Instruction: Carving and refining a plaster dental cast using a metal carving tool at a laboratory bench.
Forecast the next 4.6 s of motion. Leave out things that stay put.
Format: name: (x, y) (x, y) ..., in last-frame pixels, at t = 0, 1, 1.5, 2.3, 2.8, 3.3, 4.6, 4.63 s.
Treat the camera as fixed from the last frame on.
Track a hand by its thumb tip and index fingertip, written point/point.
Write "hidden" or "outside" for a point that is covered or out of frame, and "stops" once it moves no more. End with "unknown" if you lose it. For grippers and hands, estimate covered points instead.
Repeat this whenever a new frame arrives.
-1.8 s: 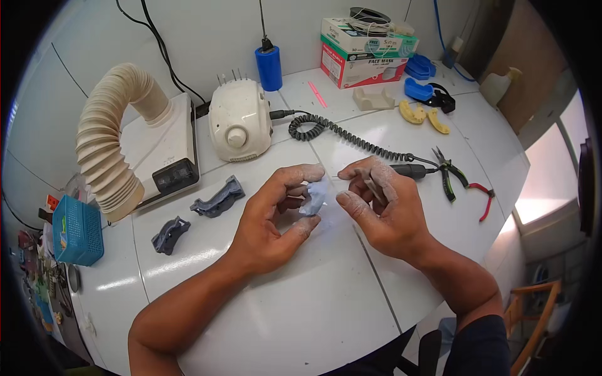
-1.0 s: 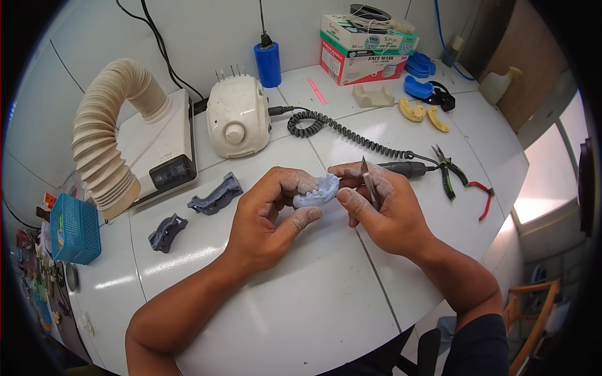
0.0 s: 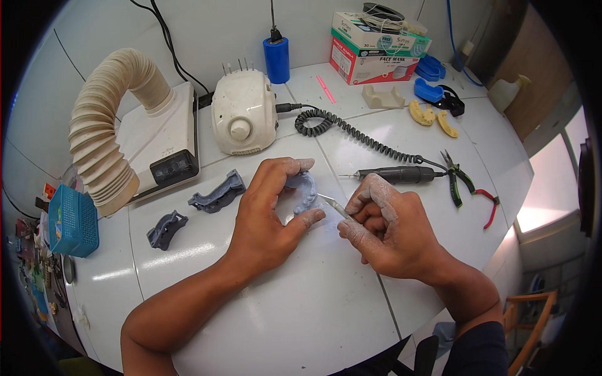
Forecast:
light blue plaster dental cast: (306, 191) (306, 192) (307, 193) (308, 195) (314, 210) stops
metal carving knife: (353, 219) (350, 223) (349, 223) (370, 213) (403, 187) (394, 195) (392, 201) (392, 201)
left hand: (318, 216)/(310, 165) (316, 218)/(311, 168) (317, 218)/(312, 169) (326, 221)/(307, 170) (345, 244)/(312, 202) (342, 236)/(318, 199) (339, 238)/(317, 206) (339, 238)/(317, 206)
right hand: (344, 226)/(355, 211) (345, 231)/(352, 214) (346, 232)/(353, 215) (362, 203)/(352, 194) (384, 192)/(364, 174) (372, 200)/(353, 189) (361, 211)/(348, 200) (361, 211)/(348, 200)

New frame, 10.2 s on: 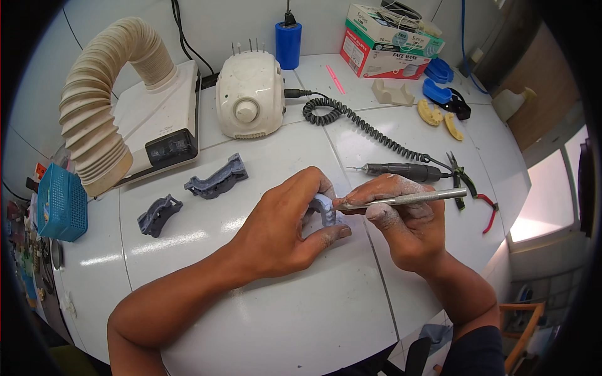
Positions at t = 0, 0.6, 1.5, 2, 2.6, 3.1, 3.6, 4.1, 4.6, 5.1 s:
right hand: (366, 213)/(353, 200) (374, 207)/(360, 198) (376, 209)/(358, 199) (377, 207)/(359, 199) (374, 207)/(358, 199) (375, 209)/(358, 201) (373, 208)/(359, 204) stops

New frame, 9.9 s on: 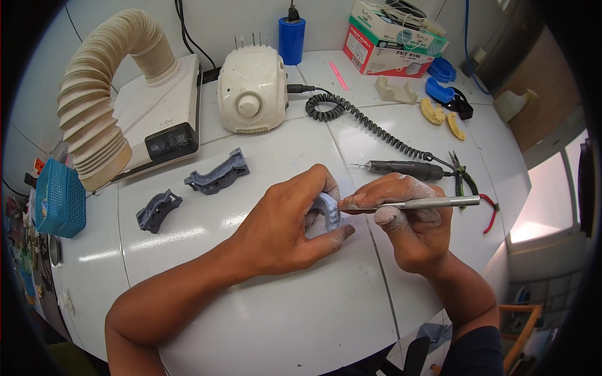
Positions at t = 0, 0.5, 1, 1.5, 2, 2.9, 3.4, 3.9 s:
light blue plaster dental cast: (328, 208) (329, 209) (325, 202) (316, 194) (320, 197) (323, 200) stops
metal carving knife: (410, 204) (408, 197) (408, 184) (398, 200) (405, 201) stops
left hand: (345, 236)/(329, 202) (346, 237)/(328, 204) (344, 228)/(326, 196) (341, 222)/(316, 182) (341, 224)/(319, 186) (340, 229)/(328, 196) stops
right hand: (374, 209)/(361, 206) (372, 212)/(360, 201) (386, 189)/(366, 185) (360, 202)/(355, 186) (365, 204)/(359, 192) (371, 211)/(358, 201) (365, 213)/(355, 203) (366, 214)/(354, 206)

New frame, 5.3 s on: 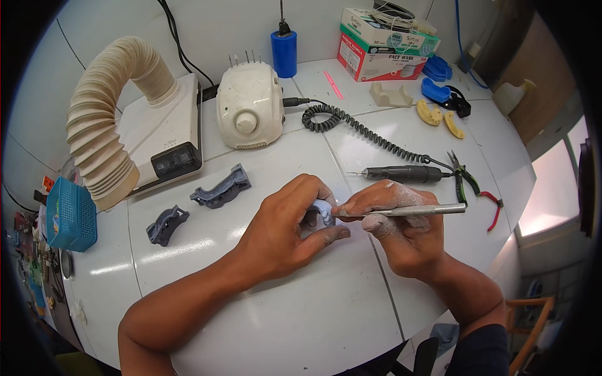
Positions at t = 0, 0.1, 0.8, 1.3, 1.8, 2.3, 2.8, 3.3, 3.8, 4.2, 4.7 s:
light blue plaster dental cast: (324, 211) (324, 211) (324, 211) (322, 209) (312, 213) (312, 219) (309, 190) (315, 200) stops
metal carving knife: (400, 211) (400, 212) (401, 212) (408, 190) (403, 175) (404, 185) (406, 176) (397, 205) (394, 220) stops
left hand: (340, 237)/(326, 205) (340, 237)/(326, 206) (336, 234)/(326, 205) (339, 233)/(325, 204) (338, 228)/(324, 200) (329, 227)/(328, 217) (329, 212)/(320, 182) (327, 216)/(327, 192) stops
right hand: (356, 224)/(349, 214) (356, 224)/(350, 215) (359, 221)/(350, 213) (382, 199)/(367, 189) (379, 184)/(367, 187) (381, 191)/(368, 195) (386, 181)/(375, 174) (365, 208)/(367, 198) (357, 221)/(356, 209) stops

